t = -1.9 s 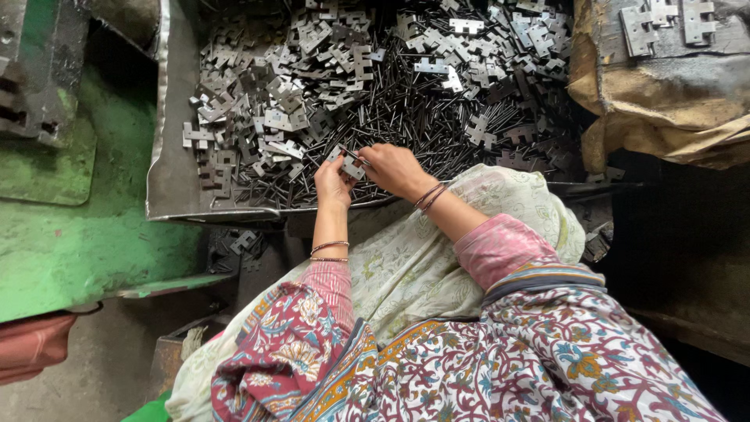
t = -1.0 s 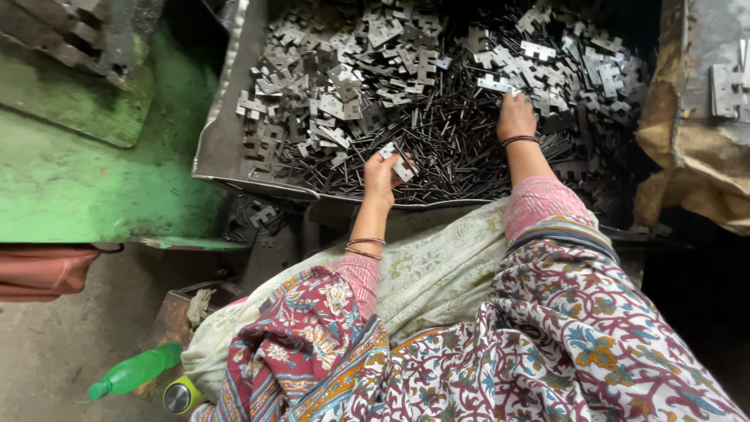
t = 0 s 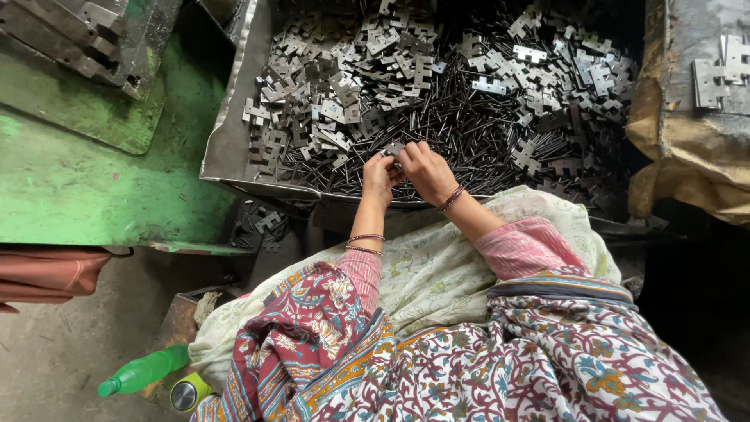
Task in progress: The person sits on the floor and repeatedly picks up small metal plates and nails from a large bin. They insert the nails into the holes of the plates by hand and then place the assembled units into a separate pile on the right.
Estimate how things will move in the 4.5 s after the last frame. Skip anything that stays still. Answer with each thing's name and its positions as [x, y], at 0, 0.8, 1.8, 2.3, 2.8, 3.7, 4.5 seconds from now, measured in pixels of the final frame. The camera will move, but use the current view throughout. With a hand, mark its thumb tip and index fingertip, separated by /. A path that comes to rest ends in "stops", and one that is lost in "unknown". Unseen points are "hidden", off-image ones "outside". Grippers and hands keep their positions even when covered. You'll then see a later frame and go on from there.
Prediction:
notched steel hinge plate: [393, 154] [399, 158] [540, 43] hidden hidden hidden hidden
notched steel hinge plate: [397, 150] [404, 160] [544, 48] hidden hidden hidden hidden
notched steel hinge plate: hidden hidden hidden hidden hidden [350, 99] [389, 152]
left hand: [392, 156]/[395, 153] [391, 153]/[395, 153] [429, 156]/[428, 152] [431, 159]/[428, 158] [419, 157]/[421, 158] [355, 113]/[355, 101] [394, 152]/[389, 141]
right hand: [411, 166]/[406, 158] [405, 170]/[404, 149] [536, 64]/[536, 54] outside [635, 57]/[644, 36] [410, 158]/[407, 152] [447, 150]/[447, 150]

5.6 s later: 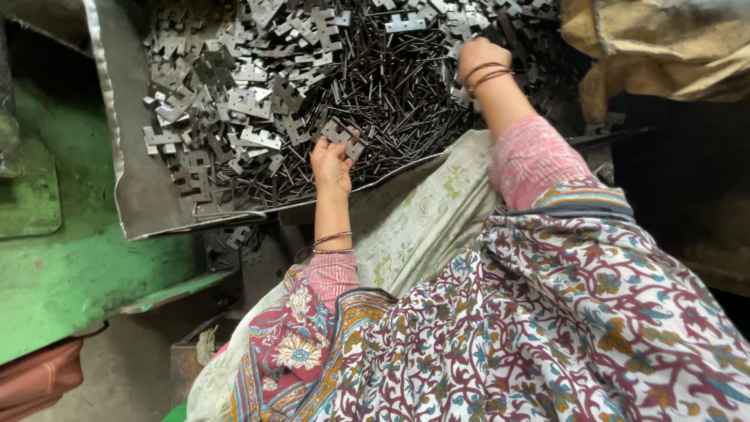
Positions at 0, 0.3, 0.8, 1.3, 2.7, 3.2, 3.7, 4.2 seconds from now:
notched steel hinge plate: [462, 87] [461, 87] [374, 97] [333, 138] [341, 135] [347, 114] [339, 140] [340, 137]
right hand: [466, 67]/[471, 62] [461, 93]/[482, 83] [382, 108]/[387, 96] [349, 137]/[347, 131] [351, 149]/[346, 127] [354, 127]/[350, 110] [347, 150]/[340, 137] [346, 152]/[337, 126]

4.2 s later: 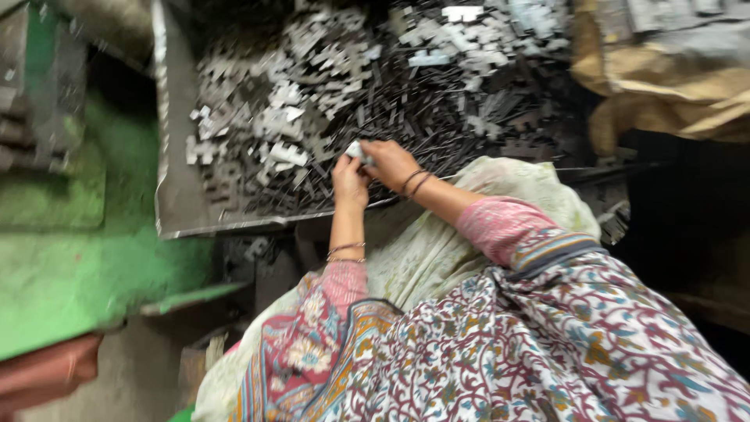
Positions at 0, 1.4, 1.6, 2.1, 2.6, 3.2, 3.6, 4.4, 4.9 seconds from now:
notched steel hinge plate: hidden hidden hidden hidden [312, 121] [396, 136] [392, 129] [385, 116] [382, 130]
left hand: [357, 155]/[359, 146] [381, 158]/[384, 150] [375, 154]/[379, 149] [299, 157]/[300, 155] [308, 128]/[300, 128] [389, 129]/[393, 128] [385, 130]/[384, 130] [381, 131]/[382, 127] [388, 143]/[387, 141]

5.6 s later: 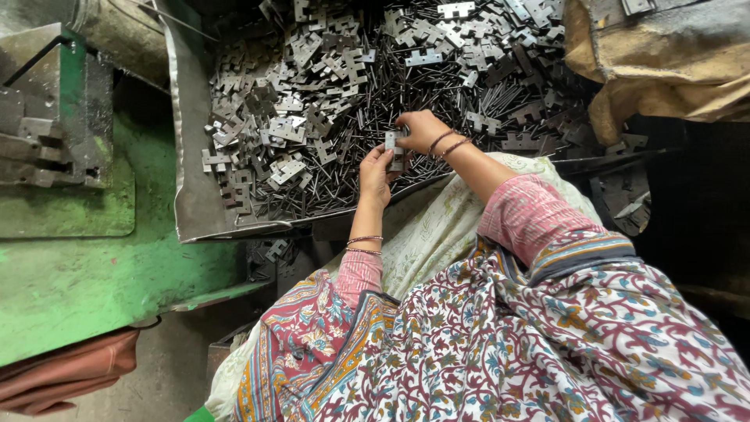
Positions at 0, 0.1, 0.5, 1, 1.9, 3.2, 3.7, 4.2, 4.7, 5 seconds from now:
thin metal nail: [402, 132] [400, 150] [399, 150] [398, 154] [398, 151] hidden hidden hidden hidden hidden
notched steel hinge plate: [483, 122] [483, 122] [483, 122] [478, 127] hidden [375, 150] [376, 150] [383, 150] stops
right hand: [402, 137]/[400, 120] [427, 115]/[425, 99] [485, 128]/[490, 112] [487, 131]/[493, 113] [471, 152]/[481, 111] [394, 164]/[388, 149] [397, 171]/[390, 154] [403, 151]/[397, 142] [400, 151]/[397, 139] [398, 143]/[398, 129]

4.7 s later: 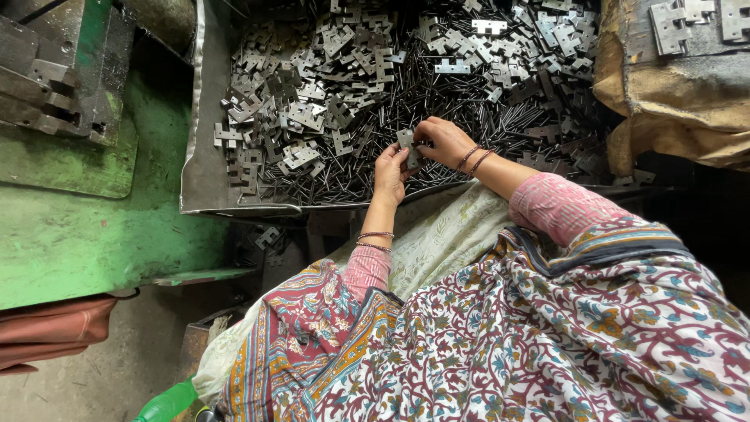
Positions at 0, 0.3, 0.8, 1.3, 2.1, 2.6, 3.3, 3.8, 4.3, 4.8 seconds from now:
notched steel hinge plate: [300, 155] [300, 155] [300, 155] [300, 155] [300, 155] [300, 155] [286, 158] [338, 144] [353, 153] [379, 151]
left hand: [405, 149]/[408, 143] [403, 148]/[404, 141] [410, 149]/[409, 141] [400, 142]/[408, 139] [437, 147]/[441, 143] [422, 139]/[424, 136] [312, 152]/[308, 147] [367, 152]/[371, 146] [378, 158]/[379, 157] [382, 153]/[371, 142]

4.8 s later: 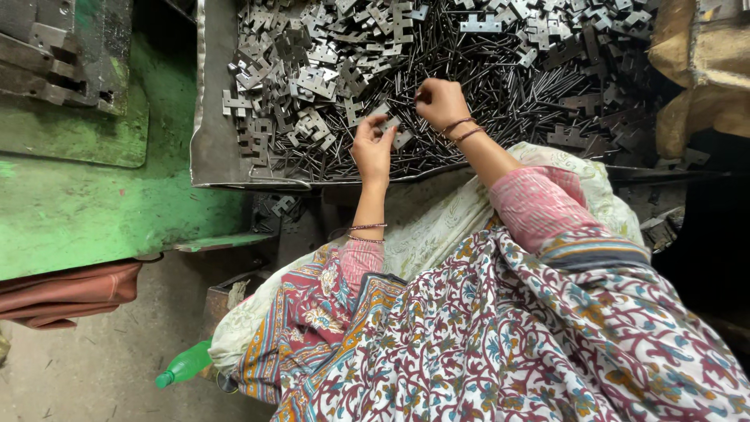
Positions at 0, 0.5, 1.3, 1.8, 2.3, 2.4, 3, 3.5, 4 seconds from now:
notched steel hinge plate: [390, 125] [389, 121] [389, 122] [395, 128] [396, 124] [398, 124] [393, 122] [375, 116] [387, 124]
thin metal nail: [417, 97] [396, 112] [393, 109] [402, 121] [402, 118] [404, 118] [399, 113] hidden hidden
notched steel hinge plate: hidden hidden hidden hidden [555, 6] [557, 5] [434, 53] [377, 111] [390, 120]
right hand: [420, 102]/[419, 97] [404, 124]/[405, 116] [406, 122]/[409, 117] [479, 74]/[484, 71] [530, 23]/[547, 9] [527, 26]/[546, 10] [446, 66]/[444, 52] [393, 131]/[389, 118] [398, 119]/[391, 111]

